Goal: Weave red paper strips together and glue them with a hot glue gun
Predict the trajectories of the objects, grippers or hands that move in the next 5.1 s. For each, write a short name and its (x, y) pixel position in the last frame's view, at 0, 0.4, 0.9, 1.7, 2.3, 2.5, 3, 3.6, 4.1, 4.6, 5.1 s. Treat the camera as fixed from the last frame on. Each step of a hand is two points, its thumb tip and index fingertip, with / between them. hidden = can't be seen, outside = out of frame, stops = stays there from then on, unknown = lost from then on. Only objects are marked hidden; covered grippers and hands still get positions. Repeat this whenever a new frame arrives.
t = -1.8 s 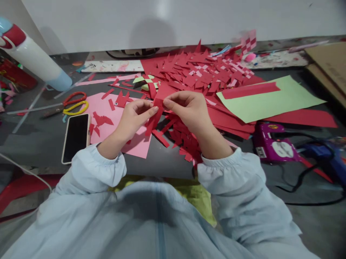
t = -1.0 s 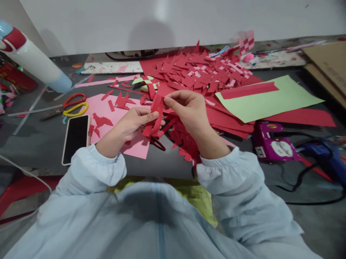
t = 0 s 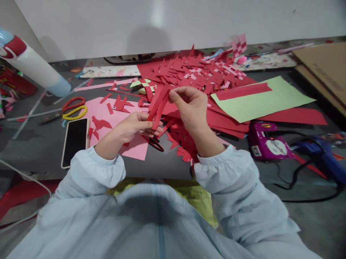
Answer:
woven red paper strips: (157, 110) (156, 111) (154, 119) (152, 123) (137, 100) (136, 101) (137, 102) (137, 103) (139, 105) stops
folded red paper strip: (156, 145) (156, 145) (156, 145) (156, 145) (156, 145) (148, 142) (154, 131) (164, 108) (164, 105) (169, 105) (170, 101)
left hand: (160, 125)/(161, 125) (163, 122)/(162, 125) (158, 112)/(156, 114) (155, 115)/(151, 116) (133, 94)/(127, 98) (132, 93)/(128, 97) (133, 94)/(131, 98) (136, 96)/(131, 99) (138, 98)/(134, 101) (138, 98)/(135, 101) (140, 102)/(140, 104)
right hand: (168, 91)/(170, 95) (166, 95)/(167, 99) (158, 106)/(161, 108) (154, 112)/(157, 116) (157, 147)/(158, 143) (161, 156)/(159, 150) (158, 140)/(163, 139) (167, 105)/(171, 101) (167, 105)/(168, 95) (173, 97)/(175, 96) (173, 97)/(175, 98)

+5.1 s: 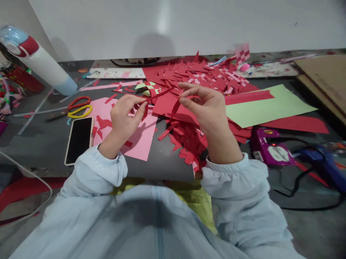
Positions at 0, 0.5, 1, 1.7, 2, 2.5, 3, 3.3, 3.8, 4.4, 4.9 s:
woven red paper strips: (147, 104) (147, 104) (146, 106) (148, 105) (149, 105) (148, 105) (147, 107) (147, 107) (147, 109) (154, 117) (156, 126)
folded red paper strip: (176, 103) (175, 103) (171, 100) (172, 98) (175, 100) (174, 102) (177, 102) (173, 102) (171, 105) (175, 90) (166, 98)
left hand: (146, 103)/(146, 105) (145, 102)/(145, 105) (143, 104)/(144, 104) (142, 105)/(148, 97) (144, 105)/(149, 98) (142, 107)/(150, 101) (139, 107)/(147, 104) (139, 108)/(146, 103) (141, 108)/(147, 105) (148, 115)/(154, 115) (154, 124)/(160, 126)
right hand: (179, 100)/(180, 101) (178, 101)/(179, 101) (175, 104)/(177, 102) (175, 103)/(177, 100) (177, 102)/(177, 101) (175, 104)/(176, 104) (178, 102)/(182, 100) (178, 98)/(181, 98) (179, 96)/(181, 98) (192, 86)/(193, 89) (179, 94)/(182, 96)

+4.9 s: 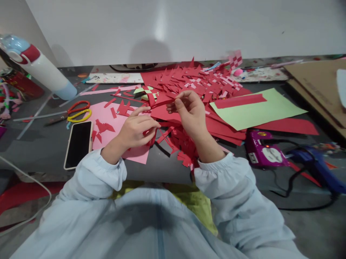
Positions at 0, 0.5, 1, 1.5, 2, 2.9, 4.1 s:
woven red paper strips: (154, 129) (155, 130) (154, 134) (145, 117) (146, 118) (146, 119) (153, 122)
folded red paper strip: (164, 103) (160, 105) (161, 109) (181, 104) (165, 111) (161, 114) (159, 116)
left hand: (153, 127)/(158, 130) (153, 128)/(159, 130) (153, 130)/(160, 133) (139, 113)/(145, 110) (139, 114)/(145, 110) (141, 114)/(145, 111) (153, 117)/(153, 114)
right hand: (176, 99)/(179, 101) (167, 106)/(170, 105) (168, 105)/(171, 101) (199, 92)/(200, 87) (173, 105)/(177, 103) (170, 110)/(173, 106) (164, 112)/(163, 112)

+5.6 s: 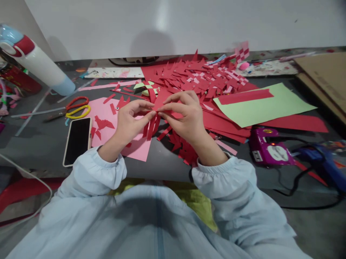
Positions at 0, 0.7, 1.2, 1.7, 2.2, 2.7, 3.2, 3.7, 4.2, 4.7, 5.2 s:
woven red paper strips: (154, 119) (148, 115) (149, 118) (148, 118) (148, 118) (148, 118) (148, 115) (148, 115) (152, 118) (150, 115) (149, 115)
folded red paper strip: (158, 113) (151, 106) (152, 107) (151, 107) (151, 107) (150, 107) (151, 108) (152, 108) (155, 112) (153, 109) (152, 109)
left hand: (160, 114)/(153, 108) (149, 104)/(143, 102) (152, 107)/(146, 104) (151, 106)/(146, 103) (151, 106)/(146, 102) (151, 106)/(146, 102) (150, 104)/(144, 101) (150, 105)/(145, 101) (154, 108)/(150, 105) (151, 105)/(146, 102) (150, 105)/(146, 102)
right hand: (158, 111)/(158, 111) (150, 115)/(154, 120) (152, 118)/(164, 126) (149, 117)/(163, 128) (150, 116)/(161, 127) (149, 116)/(162, 128) (147, 121)/(152, 116) (144, 127)/(148, 129) (145, 129)/(149, 130) (147, 130)/(149, 132) (147, 136)/(147, 131)

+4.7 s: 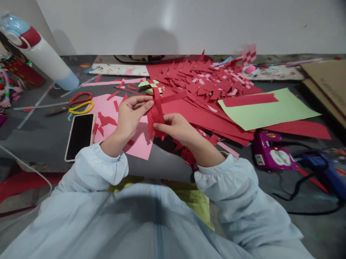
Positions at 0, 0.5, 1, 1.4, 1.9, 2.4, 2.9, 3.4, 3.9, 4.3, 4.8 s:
woven red paper strips: (156, 113) (155, 113) (153, 113) (150, 110) (146, 105) (147, 106) (147, 108) (161, 133) stops
folded red paper strip: (159, 106) (158, 106) (157, 108) (154, 110) (151, 110) (153, 110) (153, 112) (166, 135) stops
folded red paper strip: hidden hidden hidden hidden (168, 132) (168, 131) (188, 104) (198, 98) (168, 116) (164, 117) (162, 113)
left hand: (157, 103)/(151, 99) (156, 102)/(151, 100) (153, 101)/(150, 98) (149, 97)/(145, 93) (141, 93)/(139, 89) (143, 94)/(141, 90) (143, 94)/(143, 91) (157, 123)/(158, 116) (156, 104)/(156, 112) (158, 111)/(155, 115) (157, 106)/(153, 113)
right hand: (151, 128)/(152, 130) (151, 134)/(151, 129) (145, 138)/(148, 132) (151, 124)/(154, 134) (181, 117)/(181, 118) (175, 129)/(171, 128) (181, 116)/(188, 115) (187, 108)/(194, 107) (169, 122)/(172, 125) (167, 122)/(164, 118) (169, 118)/(165, 113)

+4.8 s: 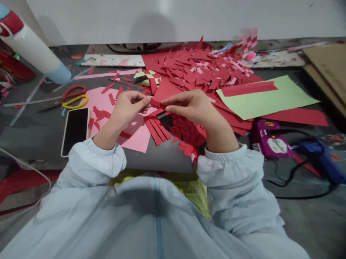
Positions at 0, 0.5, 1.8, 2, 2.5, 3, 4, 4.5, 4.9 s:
folded red paper strip: (158, 104) (157, 104) (220, 92) (217, 94) (210, 100) (190, 105) (185, 107) (203, 96) (208, 92)
left hand: (152, 97)/(149, 104) (152, 96)/(148, 103) (141, 96)/(145, 98) (133, 92)/(137, 93) (113, 82)/(117, 83) (100, 83)/(103, 85) (147, 110)/(149, 109) (155, 120)/(152, 117) (157, 116)/(155, 117)
right hand: (165, 110)/(161, 104) (164, 111)/(160, 107) (224, 84)/(217, 88) (221, 88)/(214, 92) (211, 95)/(209, 98) (192, 102)/(190, 107) (187, 102)/(187, 106) (204, 90)/(200, 93) (209, 88)/(205, 91)

